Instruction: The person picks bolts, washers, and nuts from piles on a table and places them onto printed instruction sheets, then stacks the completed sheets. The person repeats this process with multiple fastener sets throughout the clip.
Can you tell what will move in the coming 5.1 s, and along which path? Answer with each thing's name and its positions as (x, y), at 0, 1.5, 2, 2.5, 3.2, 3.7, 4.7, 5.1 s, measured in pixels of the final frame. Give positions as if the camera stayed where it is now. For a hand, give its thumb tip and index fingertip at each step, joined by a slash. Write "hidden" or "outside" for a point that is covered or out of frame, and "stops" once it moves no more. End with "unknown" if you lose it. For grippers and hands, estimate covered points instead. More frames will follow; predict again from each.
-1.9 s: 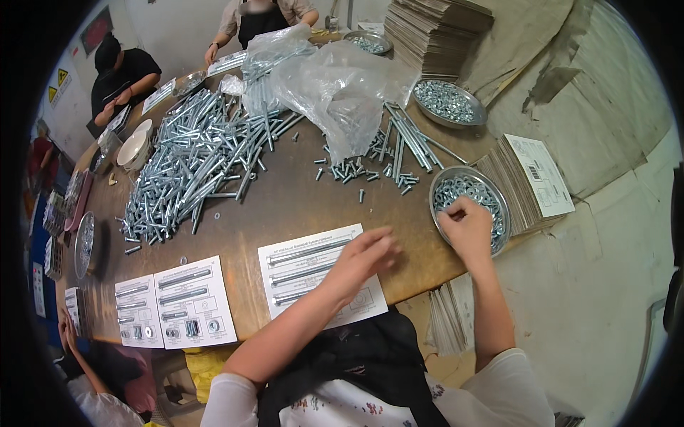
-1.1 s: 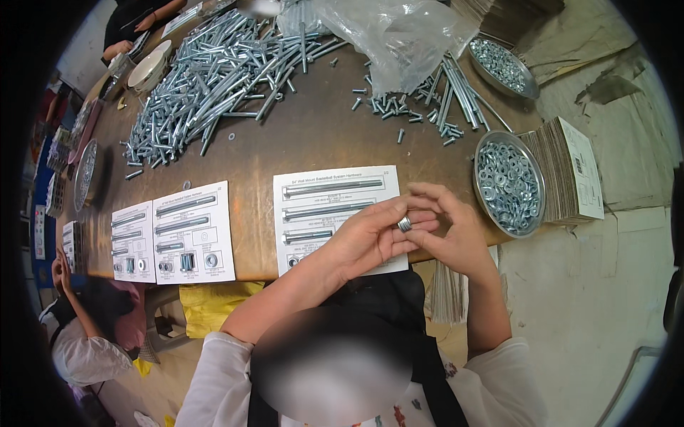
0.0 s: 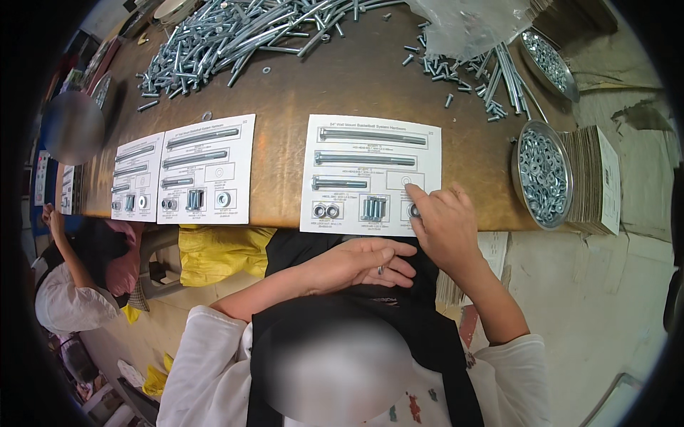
printed hardware sheet with fasteners: (371, 176) (371, 176) (371, 176) (371, 176) (372, 175) (274, 177) (191, 171) (191, 171)
printed hardware sheet with fasteners: (206, 171) (183, 180) (137, 182) (129, 175) (123, 174) stops
printed hardware sheet with fasteners: (137, 177) (95, 203) (78, 203) (82, 187) (73, 187) stops
small stack of washers: (415, 211) hidden hidden hidden (204, 215) stops
left hand: (390, 249)/(411, 253) (217, 220)/(224, 228) (163, 214)/(171, 222) (138, 218)/(146, 222) (309, 233)/(323, 245) (227, 229)/(244, 243) (252, 199)/(267, 221) (366, 190)/(362, 210)
right hand: (417, 217)/(411, 188) (262, 198)/(246, 138) (196, 195)/(178, 141) (156, 194)/(147, 150) (436, 234)/(440, 166) (359, 235)/(338, 163) (518, 144)/(545, 122) (587, 214)/(604, 207)

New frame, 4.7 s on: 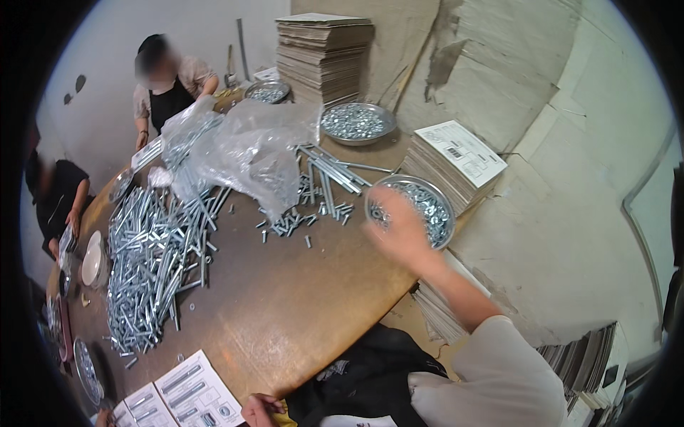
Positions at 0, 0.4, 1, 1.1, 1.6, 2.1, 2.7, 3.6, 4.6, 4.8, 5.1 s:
stack of printed sheets: (460, 154) (465, 149) (466, 137) (463, 131) (267, 319) (288, 329) (298, 325) (292, 328) stops
medium steel bolt: hidden hidden hidden hidden hidden hidden hidden (209, 256) (209, 256) (214, 259) (220, 273)
left hand: (250, 393)/(271, 400) (310, 340)/(320, 352) (317, 340)/(326, 347) (317, 337)/(326, 343) (226, 339)/(235, 318) (266, 360)/(257, 348) (333, 348)/(311, 316) (258, 332)/(251, 323) (221, 275)/(209, 270) (219, 279)/(217, 283) (245, 301)/(248, 304)
right hand: (369, 227)/(372, 191) (474, 187)/(480, 167) (489, 167)/(475, 143) (491, 160)/(479, 131) (347, 323)/(316, 327) (331, 317)/(325, 283) (317, 192)/(330, 187) (293, 289)/(288, 286) (279, 280)/(272, 275) (270, 281)/(264, 275) (256, 291)/(246, 269)

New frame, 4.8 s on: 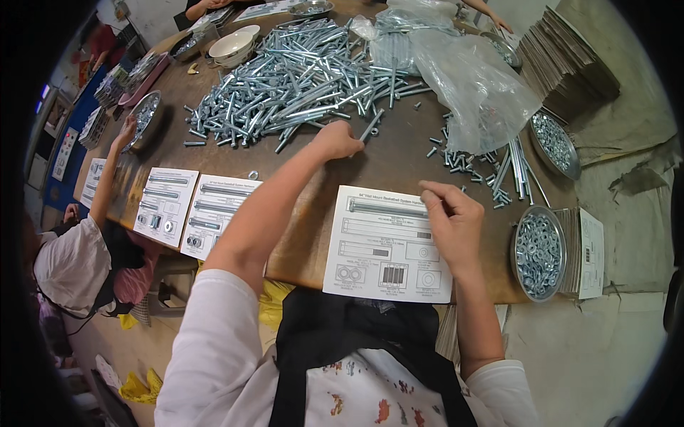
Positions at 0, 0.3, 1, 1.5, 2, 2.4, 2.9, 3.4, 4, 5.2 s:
medium steel bolt: (370, 127) (399, 145) (380, 228) (390, 230) stops
short thick steel bolt: hidden hidden hidden hidden (248, 131) (363, 216) (364, 245) (369, 250) stops
steel hex nut: (375, 131) (375, 131) (375, 131) (375, 131) (375, 131) (375, 131) (375, 131) (375, 131) (372, 131) (345, 275)
steel hex nut: hidden hidden hidden hidden hidden hidden hidden hidden (394, 98) (364, 275)
left hand: (356, 146)/(350, 146) (387, 187)/(384, 191) (350, 232)/(352, 216) (344, 226)/(346, 211) (248, 137)/(246, 134) (360, 225)/(361, 213) (337, 253)/(341, 238) (341, 238)/(338, 225) (372, 143)/(371, 134) (343, 281)/(344, 270)
right hand: (428, 194)/(426, 184) (410, 190)/(416, 164) (402, 238)/(399, 226) (439, 245)/(441, 226) (460, 234)/(459, 223) (448, 228)/(444, 218) (383, 257)/(379, 248) (407, 213)/(404, 193) (390, 103)/(396, 95) (366, 281)/(366, 268)

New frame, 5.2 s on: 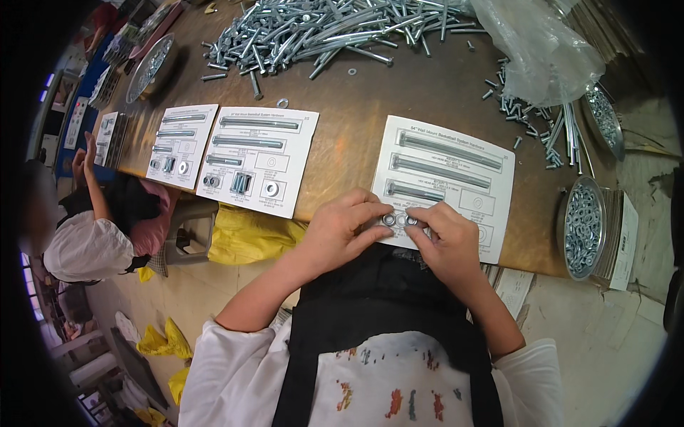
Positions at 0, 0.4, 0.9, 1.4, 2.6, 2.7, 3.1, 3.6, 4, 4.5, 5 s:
few small steel bolts: hidden hidden (509, 128) (452, 219) (440, 222) stops
few small steel bolts: hidden hidden (545, 162) (494, 218) (491, 167) (454, 209) (449, 225) stops
left hand: (385, 227)/(387, 213) (402, 198)/(406, 174) (515, 144)/(506, 135) (453, 236)/(452, 228) (439, 211)/(447, 203) (429, 230)/(435, 222) (437, 241)/(448, 211) (436, 238)/(445, 211) (434, 237)/(444, 213) (443, 249)/(458, 225) (453, 266)/(464, 249)
right hand: (411, 228)/(412, 213) (505, 184)/(511, 163) (536, 173)/(541, 168) (489, 214)/(490, 209) (508, 168)/(506, 164) (475, 202)/(476, 197) (470, 222)/(471, 214) (456, 221)/(454, 213) (456, 221)/(454, 211) (584, 243)/(585, 236) (568, 258)/(568, 256)

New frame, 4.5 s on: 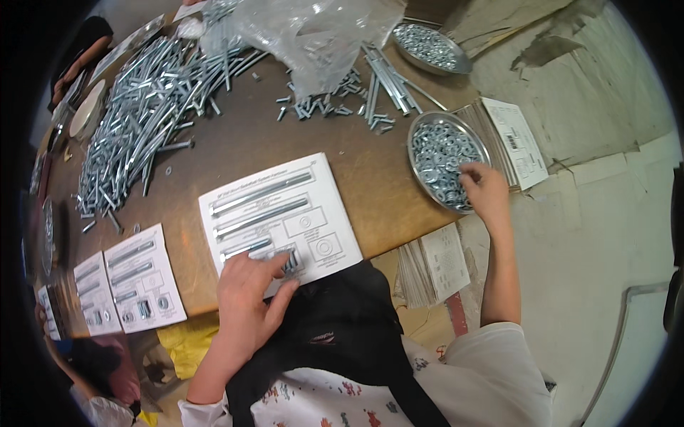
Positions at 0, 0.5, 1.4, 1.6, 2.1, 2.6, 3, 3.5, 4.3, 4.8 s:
small stack of washers: hidden (452, 194) (369, 254) (360, 251) (370, 231) (367, 227) (373, 223) (362, 224) (348, 251) (338, 249)
left hand: (292, 285)/(286, 259) (313, 293)/(311, 273) (363, 225)/(383, 229) (355, 220)/(374, 226) (366, 203)/(382, 204) (357, 202)/(376, 193) (366, 203)/(384, 194) (357, 189)/(378, 186) (333, 229)/(366, 241) (349, 274)/(382, 292)
right hand: (459, 176)/(457, 169) (456, 198)/(456, 195) (433, 179)/(434, 173) (427, 177)/(430, 175) (428, 179)/(432, 178) (382, 214)/(389, 209) (382, 228)/(384, 217) (407, 216)/(411, 197) (357, 257)/(344, 202) (345, 254)/(334, 227)

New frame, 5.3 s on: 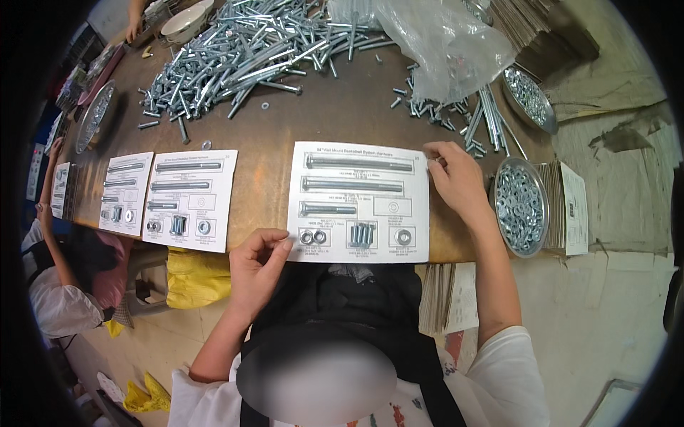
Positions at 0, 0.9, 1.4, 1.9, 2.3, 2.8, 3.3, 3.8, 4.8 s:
printed hardware sheet with fasteners: (188, 200) (188, 200) (188, 200) (172, 197) (143, 189) (121, 191) stops
printed hardware sheet with fasteners: (125, 193) (125, 193) (125, 193) (118, 198) (103, 196) (88, 197) stops
printed hardware sheet: (359, 202) (366, 216) (371, 218) (377, 216) (378, 213) (380, 211) (354, 223) (223, 211) (193, 211)
left hand: (292, 248)/(293, 243) (297, 258)/(297, 248) (256, 221)/(248, 204) (226, 198)/(220, 178) (186, 185)/(182, 171) (152, 184)/(149, 174) (259, 256)/(274, 263) (167, 245)/(177, 248) (191, 135)/(179, 134)
right hand: (433, 167)/(430, 157) (443, 184)/(447, 182) (441, 189)/(445, 189) (444, 188)/(448, 190) (443, 192)/(445, 189) (445, 192)/(447, 191) (430, 191)/(429, 191) (287, 158)/(287, 161) (314, 87)/(317, 84)

